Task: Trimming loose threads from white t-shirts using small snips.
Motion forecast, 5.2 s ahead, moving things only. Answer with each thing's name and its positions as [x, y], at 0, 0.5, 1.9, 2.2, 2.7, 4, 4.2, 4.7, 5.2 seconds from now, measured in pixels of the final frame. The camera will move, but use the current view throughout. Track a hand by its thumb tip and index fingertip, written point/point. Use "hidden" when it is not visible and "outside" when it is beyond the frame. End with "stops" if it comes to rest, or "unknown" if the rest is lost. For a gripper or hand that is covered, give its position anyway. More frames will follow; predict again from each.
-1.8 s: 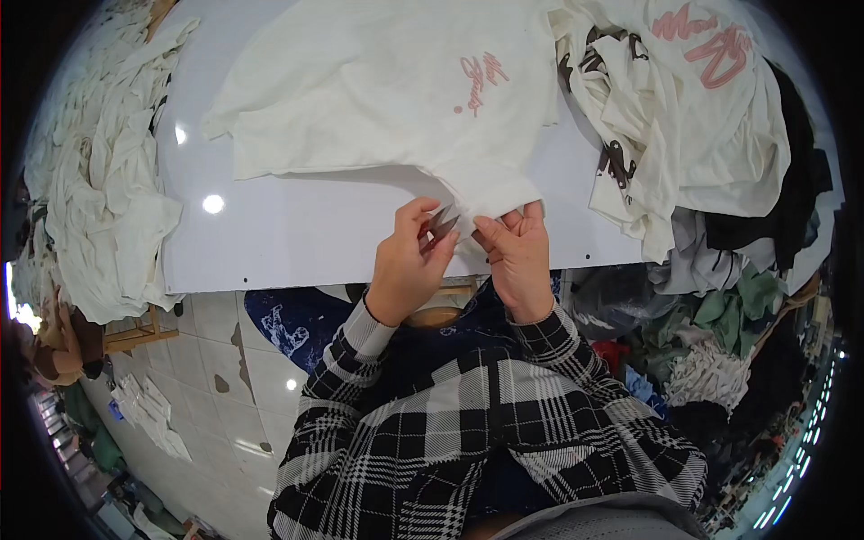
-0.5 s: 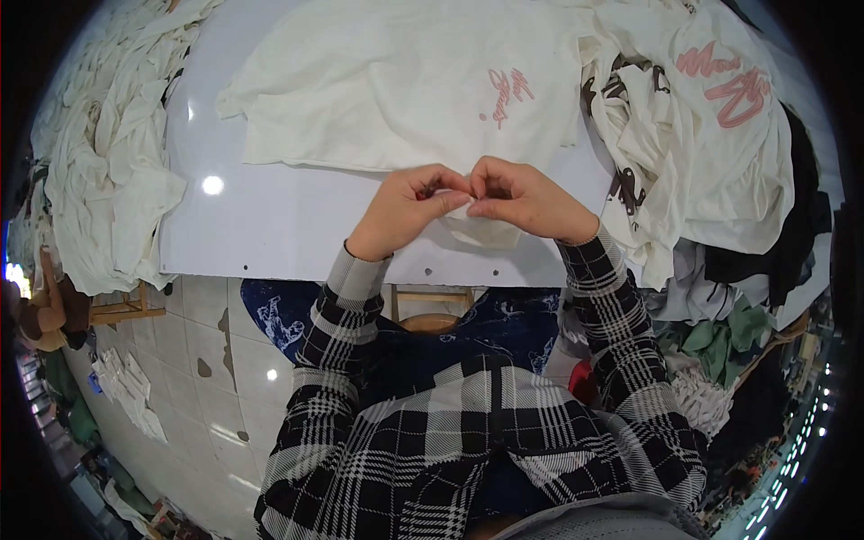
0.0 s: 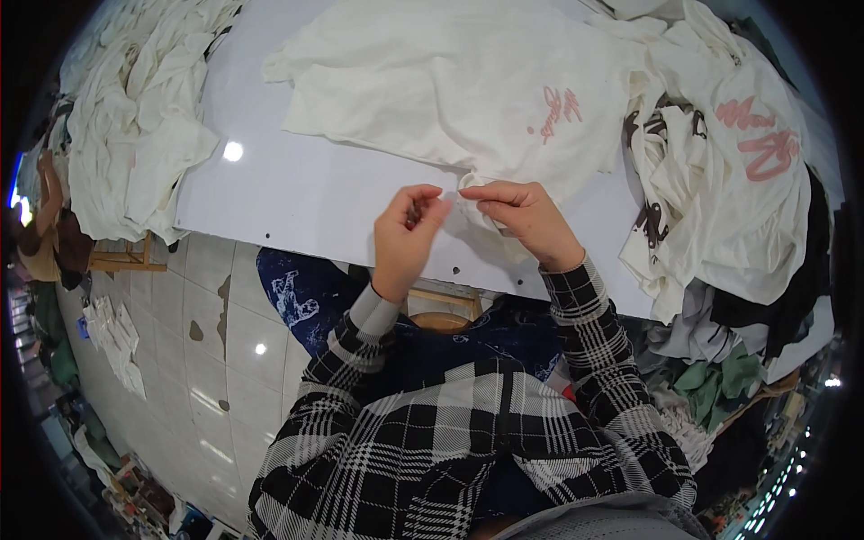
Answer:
small metal thread snips: [413, 213] [434, 204] [475, 211] [475, 213] [474, 207] [493, 199] [472, 186] [482, 189] [437, 153]
left hand: [446, 203]/[439, 191] [458, 198]/[461, 201] [483, 229]/[470, 202] [484, 230]/[472, 200] [480, 229]/[469, 195] [490, 210]/[506, 171] [482, 202]/[498, 178] [483, 208]/[494, 185] [457, 163]/[451, 144]
right hand: [485, 209]/[464, 197] [486, 214]/[473, 188] [502, 187]/[499, 196] [500, 189]/[497, 198] [501, 186]/[499, 196] [524, 217]/[521, 189] [564, 310]/[562, 304] [515, 211]/[515, 181] [487, 203]/[467, 191]

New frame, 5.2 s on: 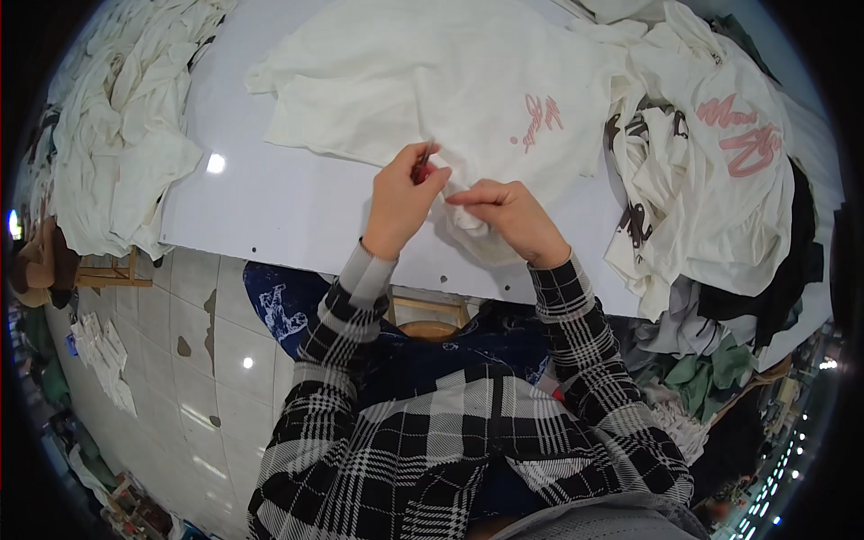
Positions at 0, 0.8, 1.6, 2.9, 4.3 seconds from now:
small metal thread snips: [423, 165] [466, 197] [456, 205] [404, 188] [380, 213]
white t-shirt with pink lettering: [443, 92] [445, 80] [447, 78] [458, 88] [501, 111]
left hand: [443, 174]/[436, 155] [479, 211]/[460, 174] [470, 213]/[453, 177] [430, 184]/[418, 177] [412, 225]/[400, 231]
right hand: [473, 213]/[453, 201] [497, 192]/[498, 161] [496, 198]/[493, 169] [492, 230]/[497, 197] [500, 270]/[488, 263]

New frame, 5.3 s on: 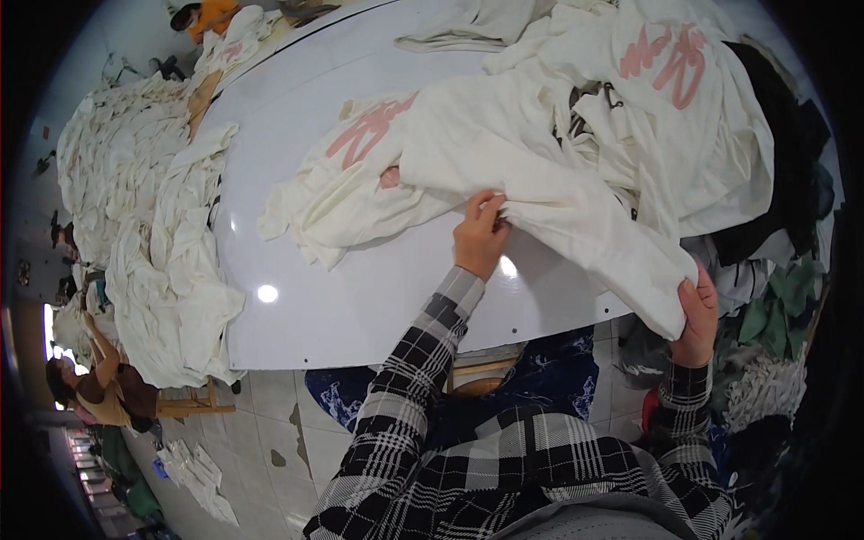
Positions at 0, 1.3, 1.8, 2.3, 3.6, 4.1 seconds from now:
small metal thread snips: hidden [309, 314] [405, 329] [419, 338] [432, 278] [428, 279]
white t-shirt with pink lettering: [540, 175] [475, 199] [456, 213] [447, 213] [435, 199] [436, 200]
left hand: [503, 220]/[503, 196] [349, 315]/[343, 310] [421, 318]/[435, 320] [441, 329]/[448, 328] [445, 303]/[423, 255] [444, 299]/[423, 253]
right hand: [689, 281]/[677, 254] [643, 94]/[648, 79] [462, 323]/[439, 345] [513, 306]/[500, 286] [465, 260]/[462, 224] [458, 257]/[452, 226]

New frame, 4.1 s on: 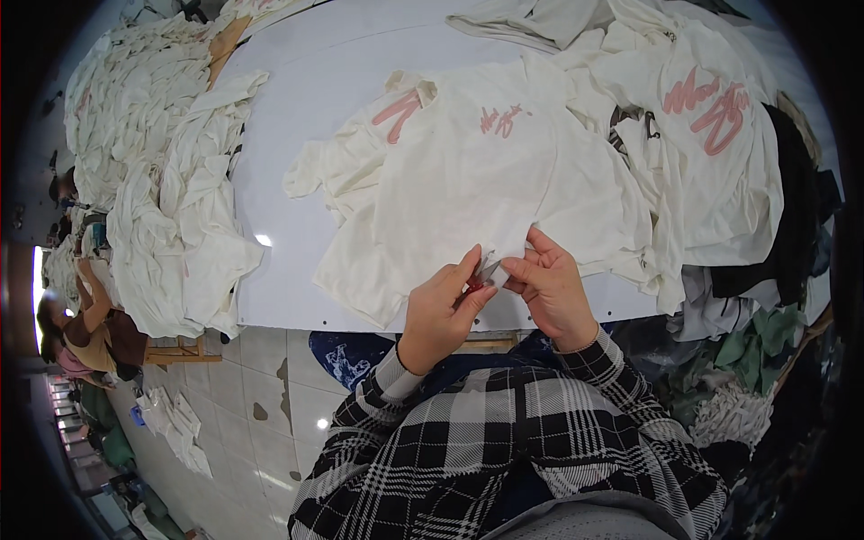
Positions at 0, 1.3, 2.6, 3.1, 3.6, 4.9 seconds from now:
small metal thread snips: [481, 271] [405, 316] [178, 253] [315, 254] hidden hidden
white t-shirt with pink lettering: [475, 189] [501, 193] [413, 64] [688, 15] [687, 72] [687, 72]
white t-shirt with pink lettering: [351, 159] [351, 159] [351, 159] [351, 159] [443, 152] [434, 184]
left hand: [491, 291]/[479, 248] [430, 318]/[430, 307] [189, 223]/[210, 197] [340, 246]/[345, 243] [416, 216]/[409, 208] [461, 276]/[461, 264]
right hand: [511, 257]/[505, 226] [537, 287]/[558, 251] outside [795, 120]/[795, 116] [717, 227]/[719, 220] [484, 263]/[472, 260]

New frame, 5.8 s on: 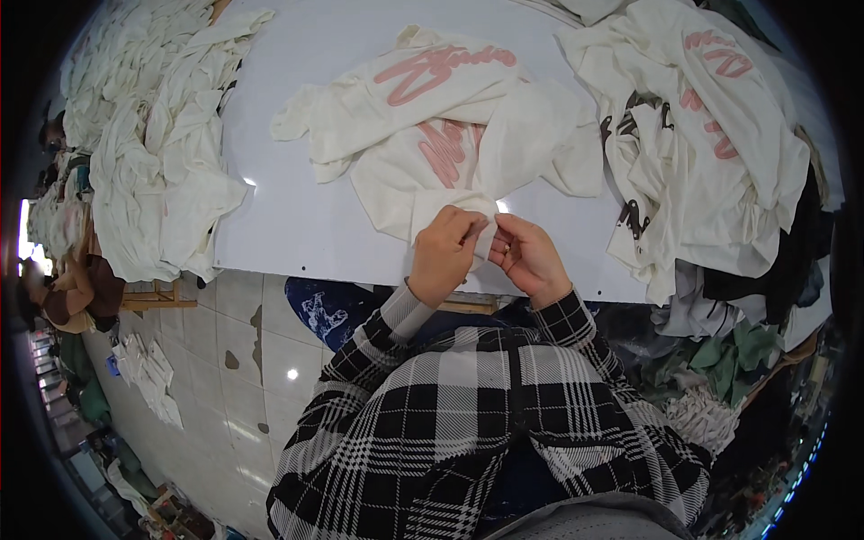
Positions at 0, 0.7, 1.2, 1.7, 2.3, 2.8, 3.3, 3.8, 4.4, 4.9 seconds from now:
small metal thread snips: hidden hidden hidden [472, 221] [482, 213] [465, 189] [483, 224] [489, 228] [461, 215] [455, 208]
white t-shirt with pink lettering: [452, 142] [454, 142] [451, 143] [447, 142] [530, 143] [511, 132] [475, 130] [467, 130] stops
left hand: [483, 226]/[478, 216] [466, 242]/[467, 242] [474, 224]/[470, 216] [483, 221]/[469, 220] [503, 225]/[496, 230] [493, 196]/[489, 183] [488, 241]/[476, 211] [494, 243]/[486, 215] [479, 234]/[473, 200] [476, 208]/[475, 204]
right hand: [505, 215]/[492, 219] [508, 213]/[502, 197] [498, 228]/[495, 205] [503, 229]/[500, 201] [497, 229]/[493, 224] [517, 208]/[511, 209] [528, 208]/[527, 214] [524, 212]/[520, 215] [536, 207]/[531, 211] [569, 272]/[574, 248]

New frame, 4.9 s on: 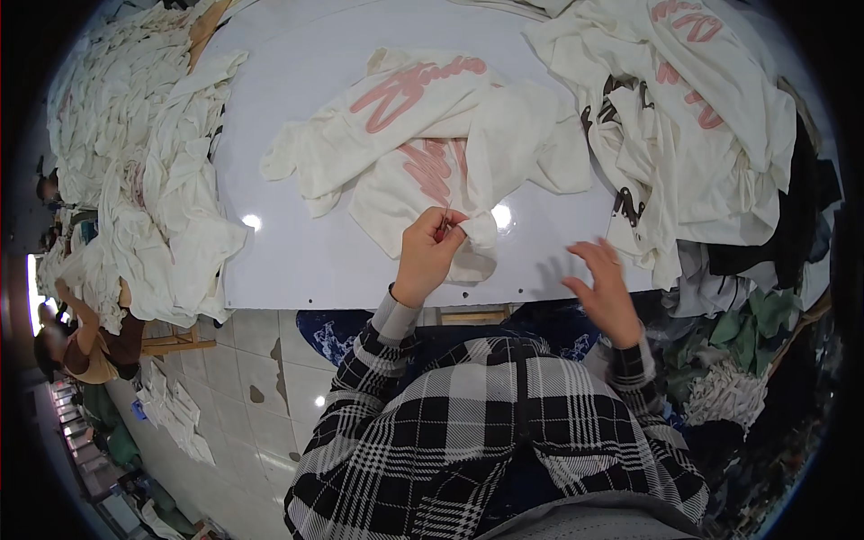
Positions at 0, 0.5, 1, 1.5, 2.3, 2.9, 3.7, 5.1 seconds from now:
small metal thread snips: [443, 229] [460, 237] [450, 235] [473, 249] [465, 219] [441, 252] [452, 235] [458, 244]
left hand: [464, 227]/[462, 223] [470, 241]/[468, 227] [478, 245]/[474, 229] [478, 266]/[466, 233] [478, 222]/[486, 207] [470, 246]/[458, 223] [464, 251]/[447, 218] [470, 245]/[472, 230]
right hand: [566, 277]/[568, 252] [512, 235]/[505, 221] [510, 236]/[498, 211] unknown

